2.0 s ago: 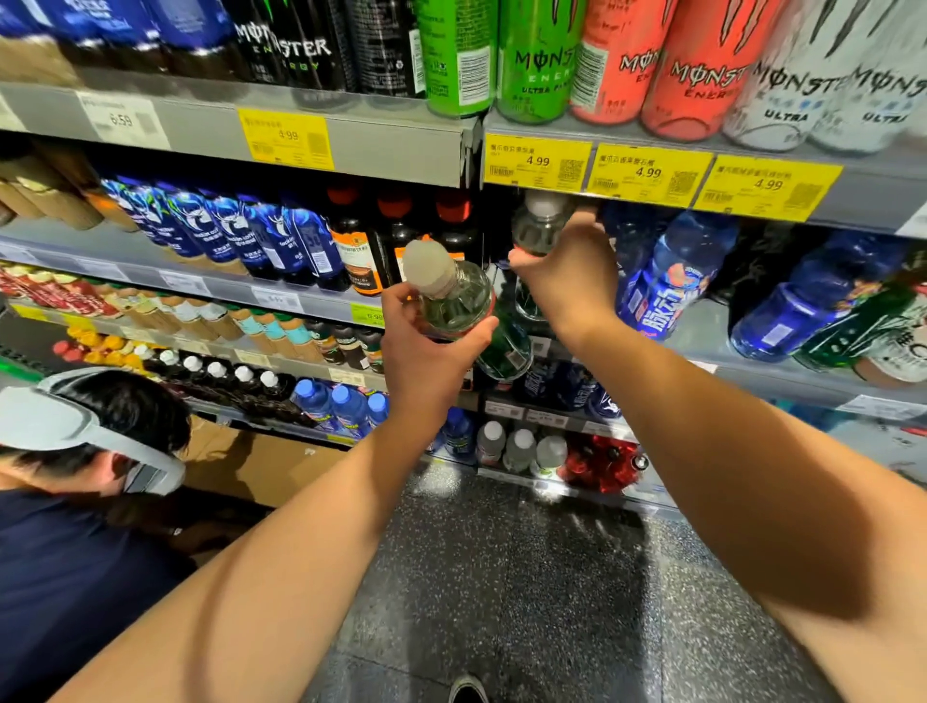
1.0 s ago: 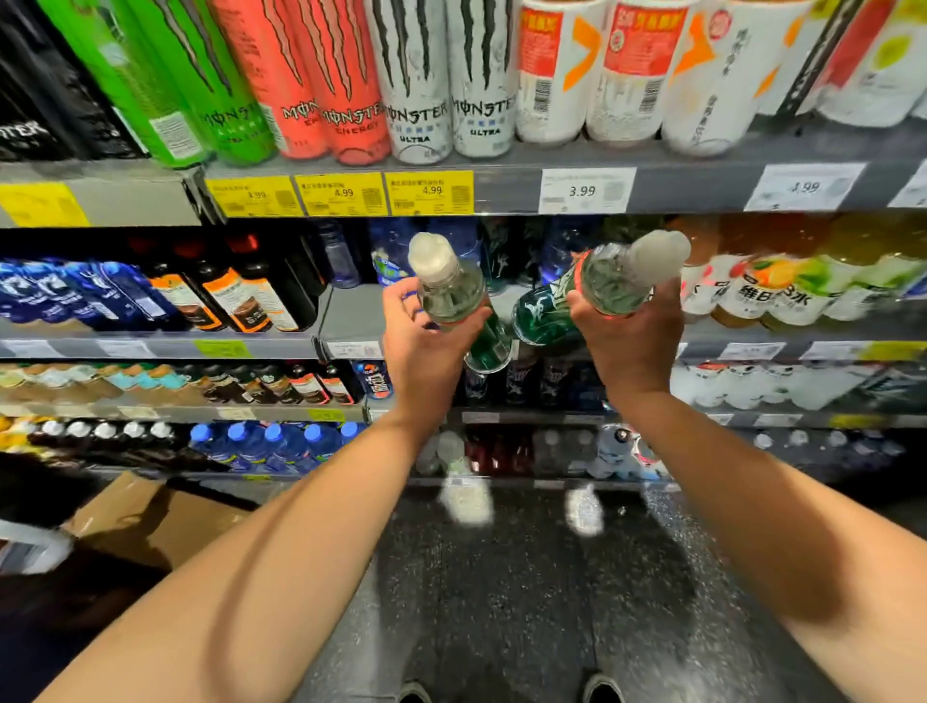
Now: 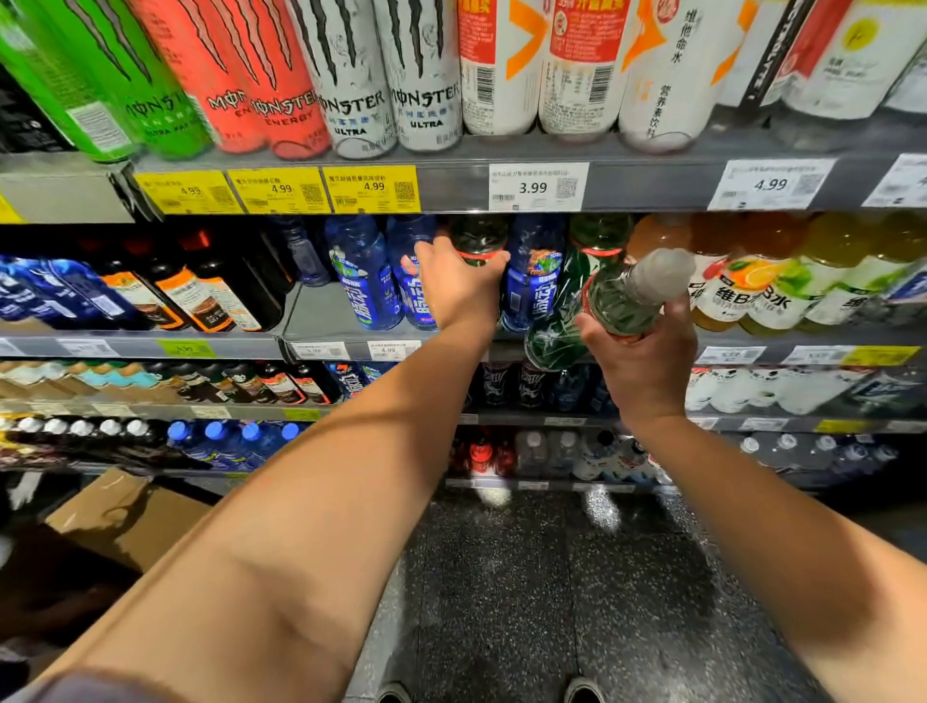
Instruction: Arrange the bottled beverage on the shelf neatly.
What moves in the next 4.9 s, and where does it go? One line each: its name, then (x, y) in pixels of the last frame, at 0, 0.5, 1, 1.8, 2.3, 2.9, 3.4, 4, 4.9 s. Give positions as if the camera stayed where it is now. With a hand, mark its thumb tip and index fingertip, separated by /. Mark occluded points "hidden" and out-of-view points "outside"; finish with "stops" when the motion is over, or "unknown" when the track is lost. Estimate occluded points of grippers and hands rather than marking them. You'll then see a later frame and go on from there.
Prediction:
green-label bottle with translucent cap: (478, 249) (466, 266) stops
green-label bottle with translucent cap: (605, 309) (644, 314) (641, 316) (550, 311) (416, 320) (483, 315) (553, 285) (528, 266) (526, 249)
blue Mizone bottle: (533, 275) (551, 257) (561, 263) (386, 325) (219, 312) (294, 268) (299, 261) (307, 271) (246, 247)
left hand: (502, 249)/(459, 248) (565, 267)/(527, 253) (577, 280)/(531, 256) (415, 318)/(367, 311) (248, 302)/(202, 304) (318, 252)/(271, 250) (330, 273)/(270, 258) (331, 292)/(271, 261) (317, 263)/(294, 236)
right hand: (578, 308)/(634, 280) (613, 314)/(668, 289) (609, 320)/(664, 289) (519, 319)/(578, 286) (381, 329)/(444, 302) (446, 316)/(510, 301) (521, 300)/(587, 265) (507, 256)/(561, 245) (420, 265)/(460, 259)

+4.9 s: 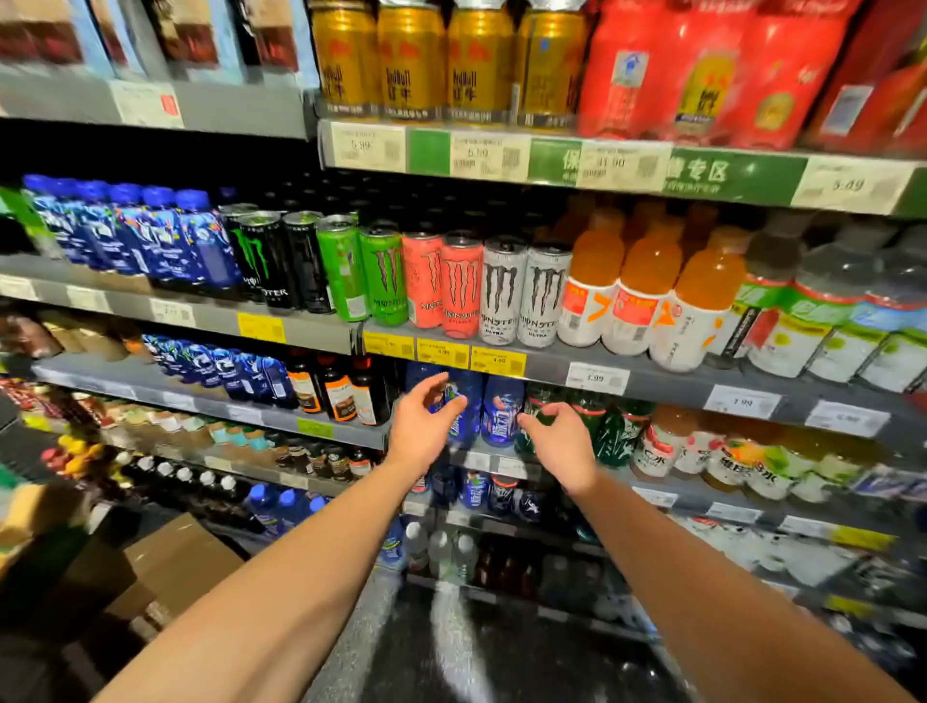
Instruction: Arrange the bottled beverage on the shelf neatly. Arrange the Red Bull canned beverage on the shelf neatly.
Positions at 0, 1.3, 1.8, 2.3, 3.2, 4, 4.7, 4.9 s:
left hand: (463, 402)/(448, 382) outside outside outside outside outside outside outside
right hand: (521, 413)/(542, 411) outside outside outside outside outside outside outside

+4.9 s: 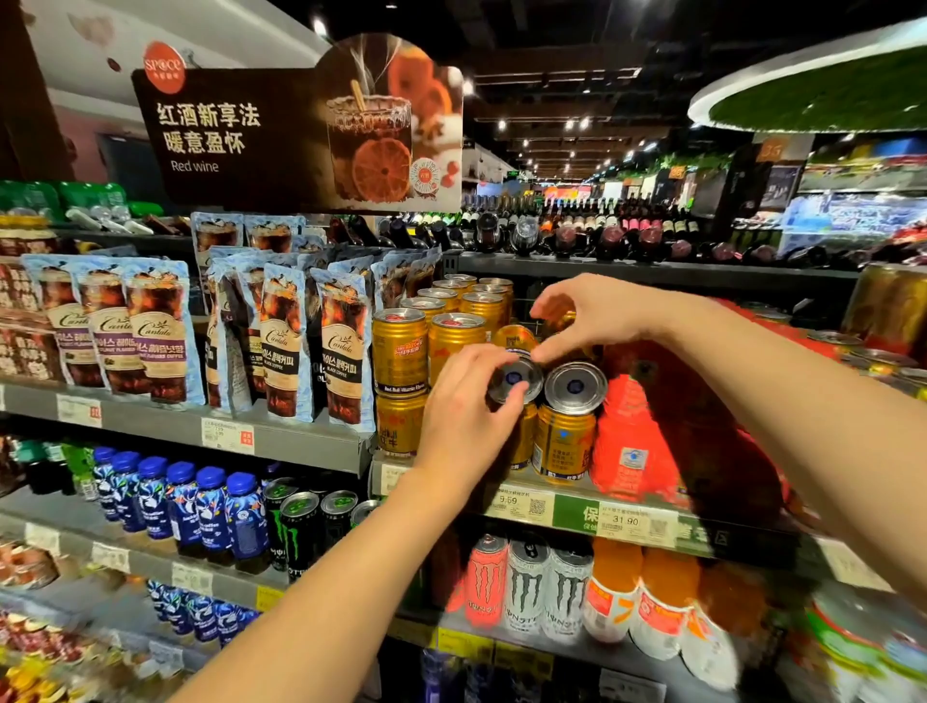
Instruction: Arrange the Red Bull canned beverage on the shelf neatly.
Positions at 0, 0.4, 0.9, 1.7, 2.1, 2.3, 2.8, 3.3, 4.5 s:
gold Red Bull can: (516, 370) (518, 362) (518, 359) (515, 356) (514, 359) (515, 358) (521, 351) (535, 353) (513, 355)
gold Red Bull can: (575, 378) (574, 371) (576, 368) (575, 350) (580, 359) (581, 361) (581, 368) (580, 376) (580, 376)
left hand: (519, 386)/(509, 357) (541, 389)/(519, 325) (542, 394)/(520, 343) (545, 394)/(507, 358) (546, 398)/(511, 364) (546, 399)/(509, 364) (546, 396)/(508, 359) (555, 391)/(522, 345) (527, 390)/(484, 369)
right hand: (532, 356)/(530, 317) (569, 372)/(575, 350) (568, 383)/(567, 341) (575, 402)/(568, 305) (560, 374)/(573, 321) (557, 358)/(579, 322) (561, 372)/(556, 325) (521, 286)/(513, 312) (495, 344)/(497, 312)

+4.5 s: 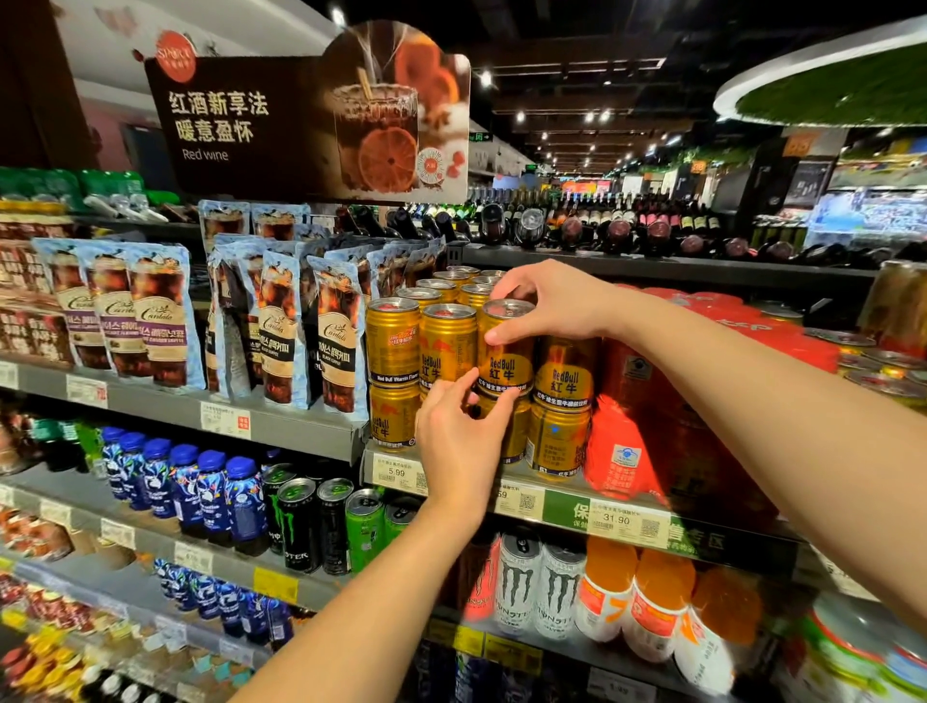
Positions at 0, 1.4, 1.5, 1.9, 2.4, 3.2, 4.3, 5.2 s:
left hand: (517, 383)/(476, 361) (513, 392)/(482, 380) (511, 395)/(482, 381) (504, 396)/(480, 386) (506, 397)/(481, 385) (526, 327)/(508, 281) (510, 364)/(493, 301) (369, 587)/(351, 542)
right hand: (485, 336)/(490, 303) (497, 334)/(500, 311) (499, 333)/(501, 310) (500, 336)/(498, 315) (500, 330)/(501, 306) (560, 354)/(561, 326) (535, 358)/(556, 302) (419, 628)/(434, 597)

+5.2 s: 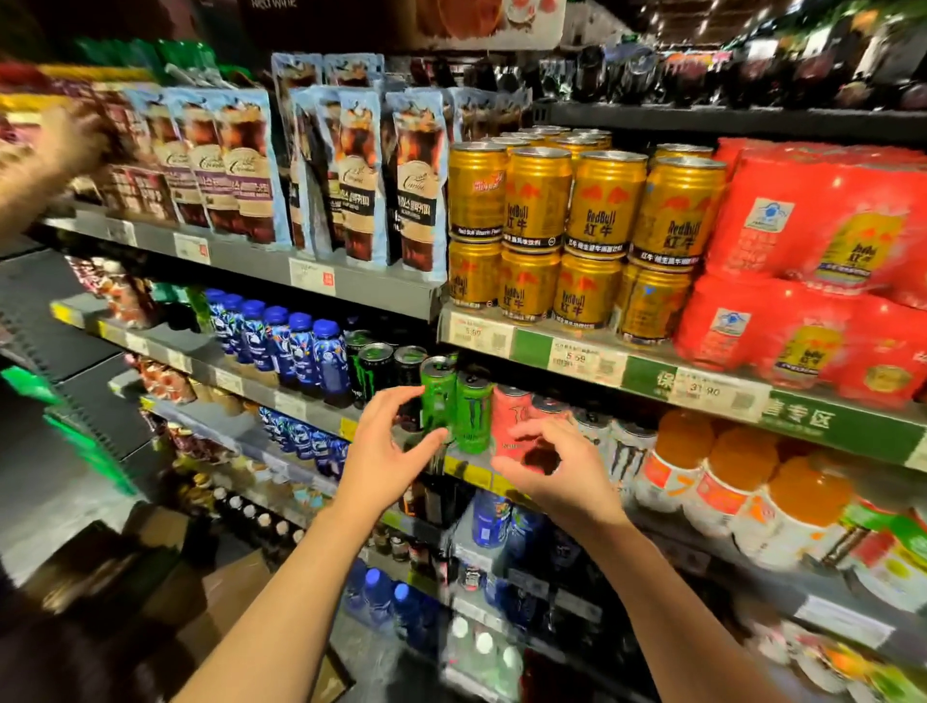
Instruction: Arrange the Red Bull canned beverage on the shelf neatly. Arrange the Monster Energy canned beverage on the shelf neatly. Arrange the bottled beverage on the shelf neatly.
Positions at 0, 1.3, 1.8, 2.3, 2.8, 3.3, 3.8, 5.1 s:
left hand: (445, 429)/(429, 389) (411, 388)/(408, 370) (482, 400)/(478, 368) (471, 411)/(479, 381) (518, 441)/(530, 398) (558, 435)/(549, 390) (556, 429)/(548, 393) (710, 467)/(660, 436)
right hand: (492, 464)/(505, 442) (459, 400)/(503, 383) (488, 393)/(525, 396) (498, 415)/(521, 391) (570, 440)/(602, 422) (585, 439)/(644, 421) (603, 451)/(647, 452) (716, 475)/(783, 460)

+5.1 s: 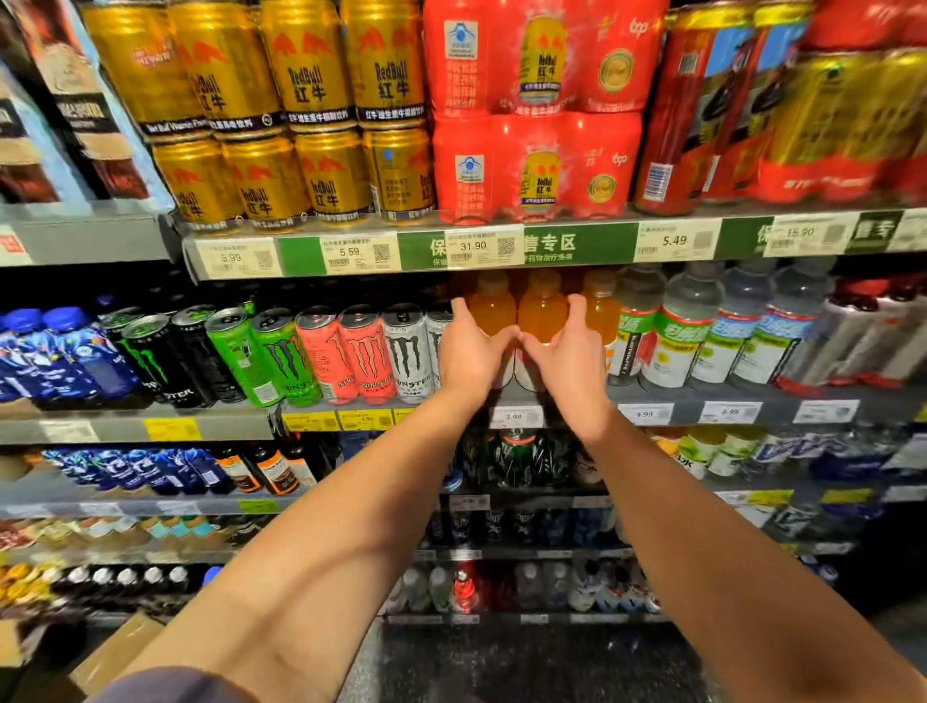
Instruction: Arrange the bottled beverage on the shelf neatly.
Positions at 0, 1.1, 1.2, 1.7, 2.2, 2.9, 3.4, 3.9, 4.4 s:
orange vitamin drink bottle: (601, 319) (588, 333) (586, 331) (591, 324) stops
left hand: (516, 326)/(472, 314) (561, 328)/(522, 318) (563, 323)/(522, 319) (509, 310)/(465, 298) (520, 314)/(476, 324) (517, 315)/(467, 309) (519, 332)/(474, 313) (647, 359)/(619, 337) (652, 342)/(619, 315)
right hand: (523, 331)/(570, 299) (570, 351)/(610, 334) (569, 353)/(610, 333) (559, 344)/(584, 323) (516, 341)/(563, 310) (525, 335)/(569, 313) (545, 354)/(568, 320) (681, 355)/(714, 345) (676, 344)/(708, 332)

